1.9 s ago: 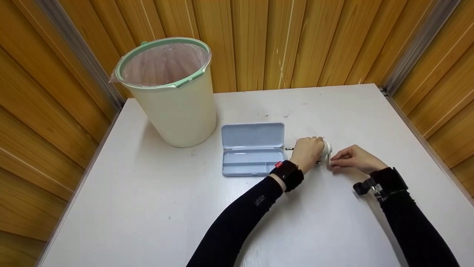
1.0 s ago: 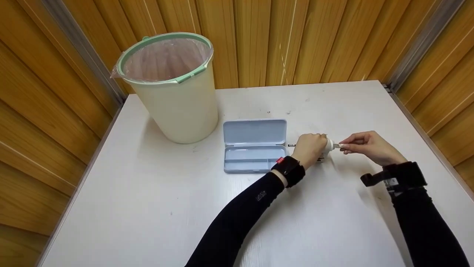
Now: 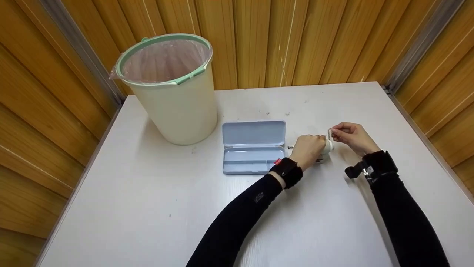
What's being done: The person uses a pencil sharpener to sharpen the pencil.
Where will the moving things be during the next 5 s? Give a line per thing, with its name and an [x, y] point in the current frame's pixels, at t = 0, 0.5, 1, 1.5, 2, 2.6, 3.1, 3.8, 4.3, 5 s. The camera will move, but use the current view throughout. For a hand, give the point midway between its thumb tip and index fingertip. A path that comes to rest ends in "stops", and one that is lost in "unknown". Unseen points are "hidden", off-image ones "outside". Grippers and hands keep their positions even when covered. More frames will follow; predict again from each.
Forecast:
right hand: [335, 133] [331, 139] [331, 142] [332, 157] [338, 165] [342, 163] [346, 145] [341, 134] [335, 134] [331, 141]

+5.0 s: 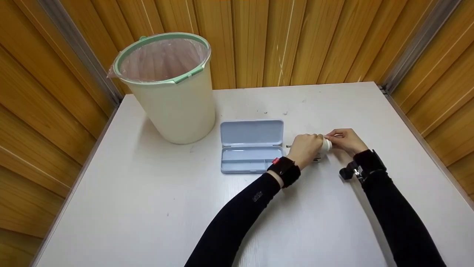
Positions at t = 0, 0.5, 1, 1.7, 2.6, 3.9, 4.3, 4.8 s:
right hand: [328, 141] [329, 146] [331, 159] [337, 164] [344, 153] [340, 133] [337, 131] [332, 131]

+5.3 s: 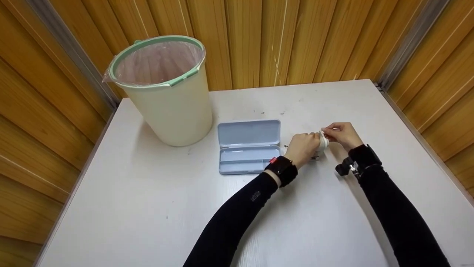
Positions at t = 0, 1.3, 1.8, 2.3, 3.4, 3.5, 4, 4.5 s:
right hand: [327, 133] [329, 147] [329, 157] [334, 161] [342, 155] [343, 151] [339, 135] [336, 129]

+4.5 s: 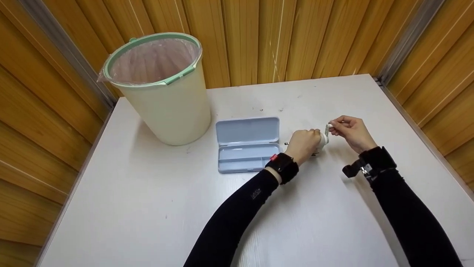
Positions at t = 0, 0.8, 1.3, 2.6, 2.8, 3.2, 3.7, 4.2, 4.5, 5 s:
right hand: [335, 126] [327, 126] [326, 137] [338, 149] [337, 135] [333, 125] [328, 143] [332, 155] [336, 153] [337, 130]

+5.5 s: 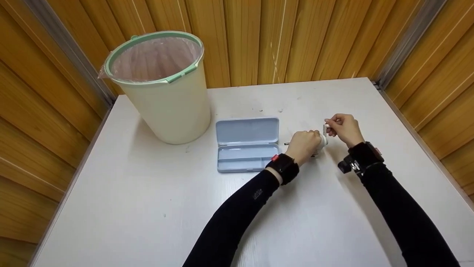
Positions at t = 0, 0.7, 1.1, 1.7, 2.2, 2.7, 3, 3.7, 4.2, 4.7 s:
right hand: [331, 125] [324, 141] [328, 153] [336, 152] [336, 135] [332, 126] [328, 126] [326, 148] [327, 152] [332, 157]

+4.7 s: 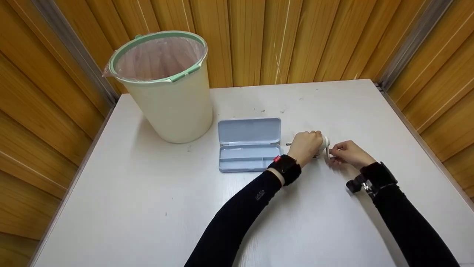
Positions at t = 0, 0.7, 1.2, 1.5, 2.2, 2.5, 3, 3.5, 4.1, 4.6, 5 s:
left hand: [319, 140] [319, 140] [319, 141] [319, 141] [318, 141] [319, 140] [319, 141] [319, 142] [320, 137] [318, 140] [302, 147]
right hand: [334, 158] [337, 138] [335, 129] [333, 127] [329, 129] [329, 130] [327, 140] [327, 150] [330, 142] [319, 143] [312, 145]

